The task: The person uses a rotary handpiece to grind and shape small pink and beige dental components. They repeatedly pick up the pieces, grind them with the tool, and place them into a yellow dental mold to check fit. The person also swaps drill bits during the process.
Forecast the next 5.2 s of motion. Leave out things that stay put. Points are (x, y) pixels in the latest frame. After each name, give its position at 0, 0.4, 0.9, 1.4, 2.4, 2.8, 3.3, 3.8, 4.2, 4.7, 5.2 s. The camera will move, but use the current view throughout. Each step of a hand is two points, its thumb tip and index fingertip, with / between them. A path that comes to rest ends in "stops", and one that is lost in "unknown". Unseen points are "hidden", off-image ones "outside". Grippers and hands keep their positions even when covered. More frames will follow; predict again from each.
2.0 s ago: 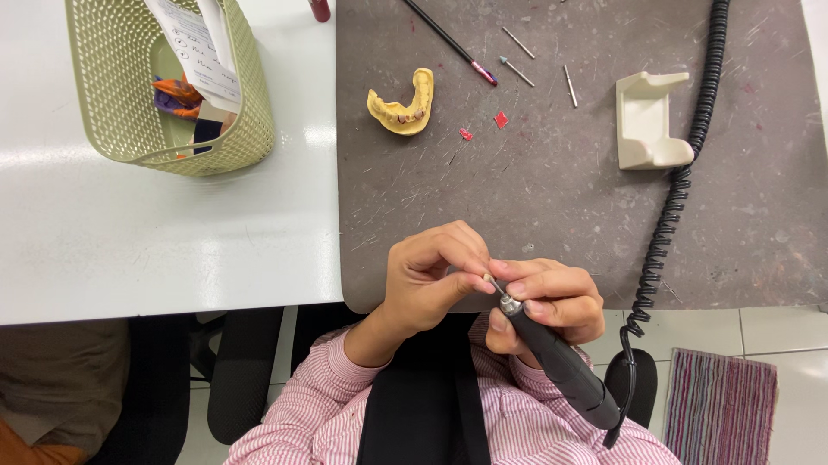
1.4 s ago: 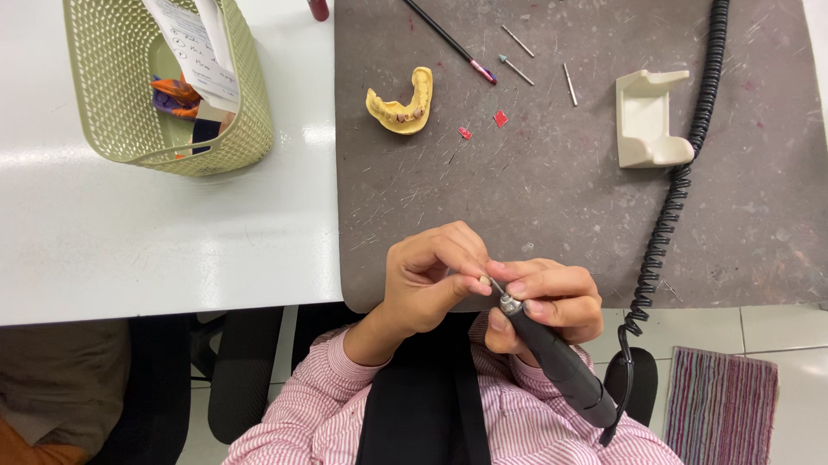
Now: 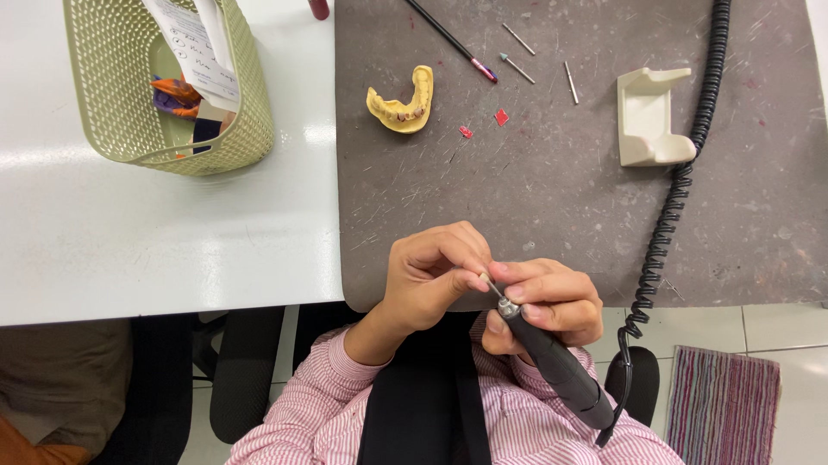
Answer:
black rotary handpiece: (556, 366) (558, 365) (554, 366) (553, 369) (572, 365) (575, 365) (578, 362) (563, 361) (558, 363) (555, 362) (552, 366)
right hand: (486, 310)/(533, 307) (491, 310)/(536, 307) (488, 317)/(531, 312) (487, 316)/(532, 309) (509, 317)/(552, 303) (516, 314)/(557, 303) (520, 313)/(564, 299) (500, 306)/(544, 300) (490, 307)/(535, 302) (486, 311)/(532, 304) (486, 311)/(530, 306)

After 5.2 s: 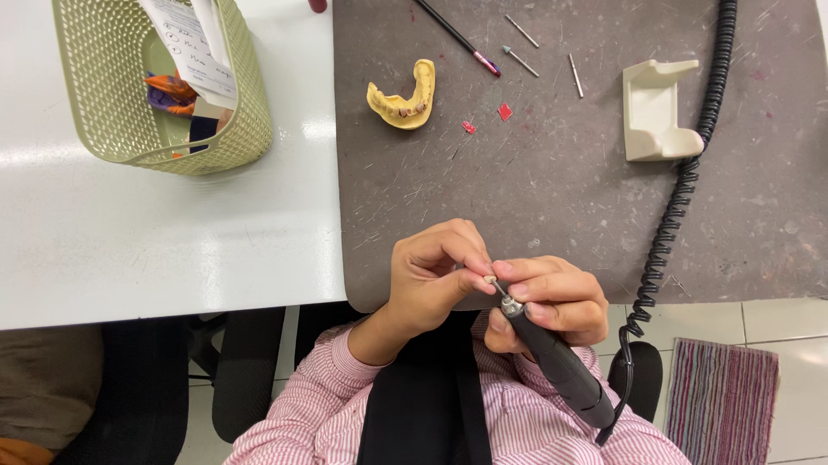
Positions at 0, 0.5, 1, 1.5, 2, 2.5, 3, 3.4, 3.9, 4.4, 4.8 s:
black rotary handpiece: (559, 366) (554, 367) (554, 366) (557, 363) (555, 365) (554, 364) (580, 353) (575, 355) (573, 358) (581, 356) (581, 355)
right hand: (491, 309)/(537, 304) (487, 309)/(536, 305) (490, 307)/(537, 304) (490, 301)/(538, 300) (490, 305)/(537, 302) (489, 302)/(536, 301) (505, 301)/(544, 288) (499, 302)/(540, 293) stops

